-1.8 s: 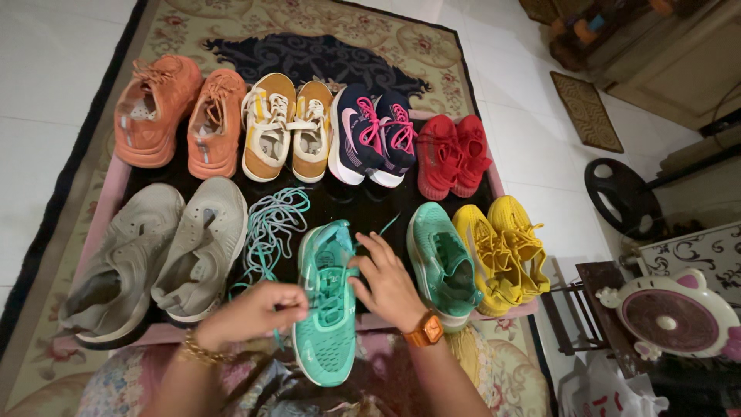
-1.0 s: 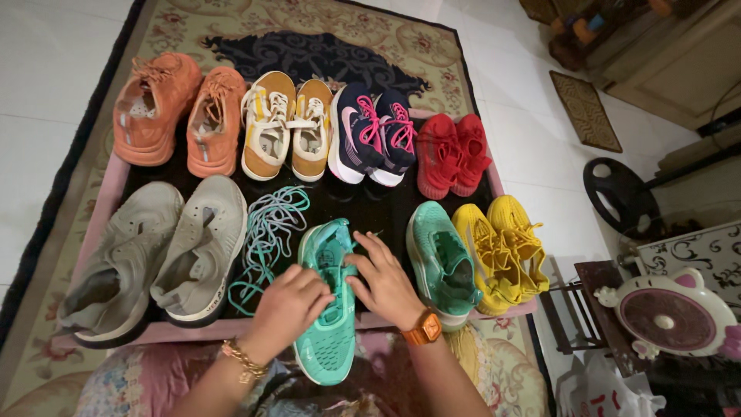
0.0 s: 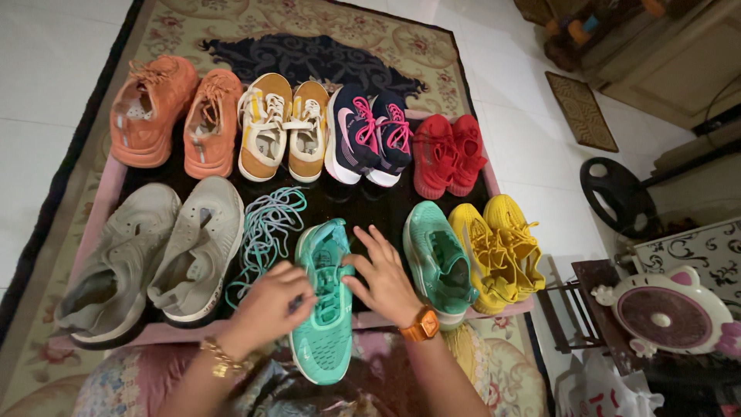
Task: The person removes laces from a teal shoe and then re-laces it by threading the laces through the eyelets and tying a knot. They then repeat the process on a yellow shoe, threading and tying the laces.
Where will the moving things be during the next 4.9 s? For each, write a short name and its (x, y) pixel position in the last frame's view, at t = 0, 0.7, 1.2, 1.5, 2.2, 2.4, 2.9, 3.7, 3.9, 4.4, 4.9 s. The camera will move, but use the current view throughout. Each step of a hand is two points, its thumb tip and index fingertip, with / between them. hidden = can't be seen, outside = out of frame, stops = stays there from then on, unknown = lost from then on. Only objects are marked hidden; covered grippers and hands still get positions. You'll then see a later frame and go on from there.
teal shoelace: (325, 294) (329, 294) (317, 293) (328, 298) (328, 298) (328, 298) (328, 298) (336, 297) (336, 294) (325, 291) (353, 278)
left hand: (312, 304)/(302, 301) (337, 304)/(329, 294) (268, 292)/(262, 286) (318, 303)/(327, 279) (322, 319)/(319, 262) stops
right hand: (344, 280)/(346, 262) (340, 295)/(347, 265) (347, 288)/(353, 266) (346, 285)/(349, 266) (351, 274)/(354, 271) (353, 271)/(355, 271) (345, 284)/(339, 278) (354, 289)/(358, 288) (354, 281)/(353, 272) (335, 297)/(332, 290) (383, 259)/(384, 249)

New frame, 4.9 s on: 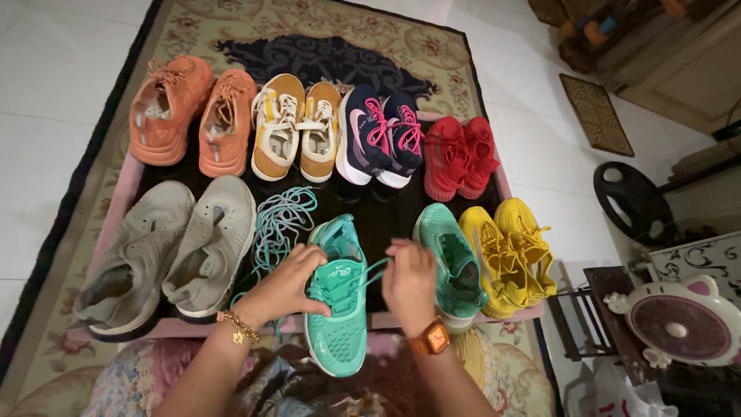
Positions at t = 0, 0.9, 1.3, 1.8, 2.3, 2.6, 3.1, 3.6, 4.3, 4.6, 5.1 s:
teal shoelace: (361, 279) (366, 277) (344, 293) (342, 296) (360, 282) (349, 294) (337, 297) (336, 303) (329, 303) (338, 304) (350, 289)
left hand: (328, 318)/(325, 267) (328, 317)/(327, 267) (328, 316)/(327, 266) (327, 318)/(327, 267) (328, 317)/(327, 268) (326, 315)/(325, 267) (321, 288)/(323, 264) (326, 316)/(328, 301) (320, 309)/(321, 298) stops
right hand: (391, 261)/(392, 251) (413, 252)/(416, 250) (368, 284)/(364, 270) (355, 292)/(359, 288) (397, 263)/(400, 262) (386, 269)/(383, 264) (349, 312)/(348, 298) (347, 318)/(352, 312) (334, 314)/(337, 305) (342, 311)/(354, 303) (362, 281)/(358, 268)

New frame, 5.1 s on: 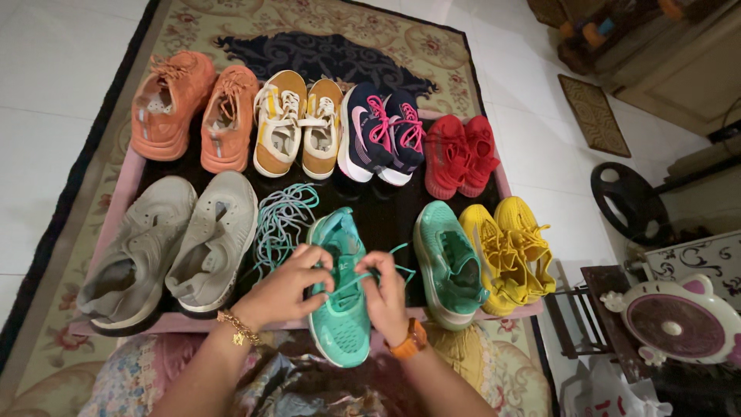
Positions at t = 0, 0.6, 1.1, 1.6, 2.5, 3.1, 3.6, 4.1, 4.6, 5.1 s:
teal shoelace: (351, 285) (345, 292) (336, 293) (371, 275) (348, 290) (384, 271) (389, 276) (366, 253) (395, 271) (373, 260)
left hand: (323, 301)/(327, 291) (322, 302)/(325, 290) (324, 301)/(325, 291) (324, 300)/(326, 290) (324, 302)/(327, 291) (324, 300)/(326, 291) (324, 301)/(326, 292) (317, 299)/(320, 290) (341, 306)/(338, 284) (339, 294)/(331, 289)
right hand: (363, 278)/(360, 264) (351, 287)/(354, 283) (348, 295)/(347, 284) (403, 246)/(401, 242) (365, 285)/(369, 283) (431, 241)/(432, 242) (469, 236)/(471, 234) (367, 290)/(365, 276) (342, 288)/(338, 279) (412, 256)/(416, 212)

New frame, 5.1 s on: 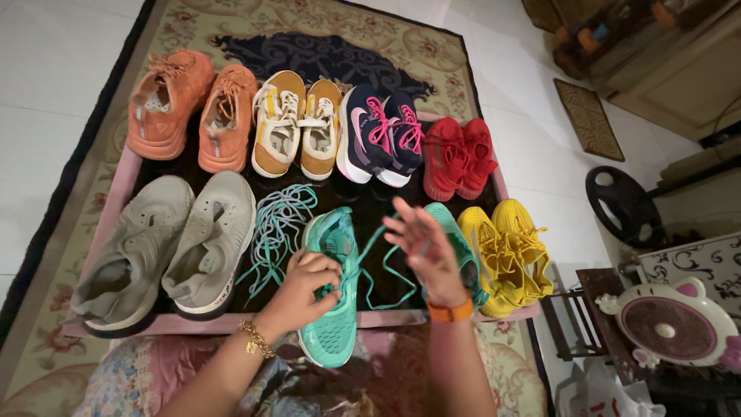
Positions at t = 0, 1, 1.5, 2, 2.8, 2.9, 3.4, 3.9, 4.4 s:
teal shoelace: (373, 261) (369, 261) (387, 239) (378, 241) (373, 265) (373, 264) (366, 276) (342, 273) (360, 276)
left hand: (339, 296)/(331, 290) (345, 309)/(329, 292) (346, 306)/(330, 295) (342, 302)/(331, 296) (321, 311)/(319, 306) (321, 297)/(320, 296) (334, 308)/(326, 305) (310, 323)/(308, 314) (329, 300)/(323, 315)
right hand: (413, 257)/(416, 213) (382, 244)/(382, 229) (366, 268)/(348, 254) (366, 271)/(348, 259) (335, 303)/(335, 297) (334, 305)/(335, 302) (313, 347)/(307, 338) (337, 302)/(339, 294) (333, 312)/(326, 306)

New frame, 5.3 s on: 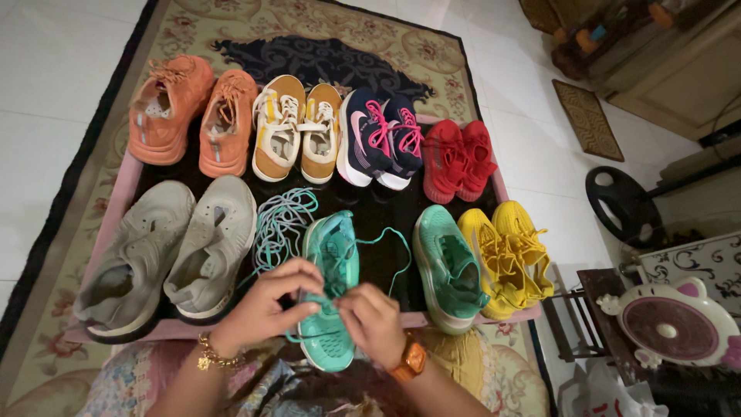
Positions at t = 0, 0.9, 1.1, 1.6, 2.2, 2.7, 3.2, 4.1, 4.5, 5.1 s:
teal shoelace: (324, 301) (268, 280) (269, 270) (332, 278) (347, 304) (381, 296) (348, 296) (382, 270) (368, 261) (391, 282)
left hand: (316, 310)/(321, 298) (239, 222)/(249, 216) (231, 193)/(224, 178) (320, 315)/(323, 290) (329, 324)/(322, 308) (331, 324)/(324, 311) (330, 314)/(330, 302) (325, 317)/(321, 307) (325, 318)/(322, 307) (318, 311)/(317, 303)
right hand: (338, 306)/(344, 303) (375, 282)/(373, 276) (353, 303)/(353, 298) (334, 320)/(341, 307) (369, 322)/(374, 320) (451, 263)/(441, 262) (338, 326)/(341, 301) (450, 266)/(443, 237) (337, 313)/(345, 304) (454, 257)/(447, 261)

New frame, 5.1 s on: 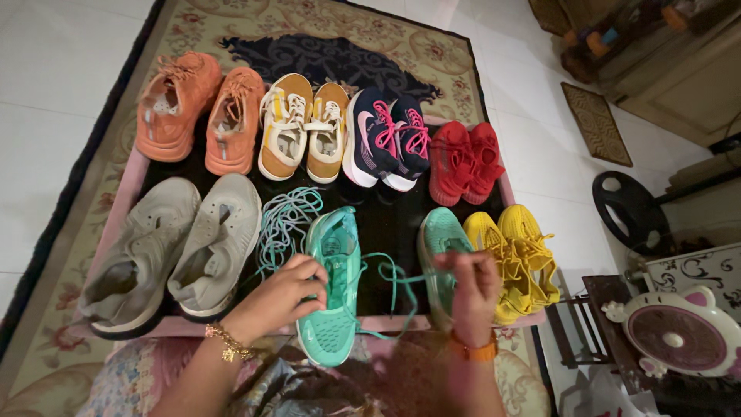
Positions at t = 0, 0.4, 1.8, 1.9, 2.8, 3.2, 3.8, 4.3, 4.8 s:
teal sneaker: (331, 287) (332, 287) (331, 270) (331, 270) (331, 270) (331, 270) (329, 276) (525, 235) (500, 253)
teal shoelace: (394, 284) (387, 277) (375, 289) (375, 292) (378, 294) (346, 323) (275, 247) (267, 239) (267, 239)
left hand: (320, 311)/(319, 303) (322, 309)/(326, 298) (307, 390)/(304, 373) (300, 381)/(299, 367) (337, 355)/(354, 346) (337, 347)/(348, 296) (267, 264)/(268, 236) (375, 282)/(377, 269) (438, 319)/(447, 299)
right hand: (457, 259)/(450, 264) (345, 318)/(365, 310) (337, 346)/(342, 328) (331, 350)/(333, 342) (379, 328)/(377, 319) (356, 318)/(354, 295) (369, 270)/(370, 257) (531, 270)/(551, 284) (505, 265)/(519, 275)

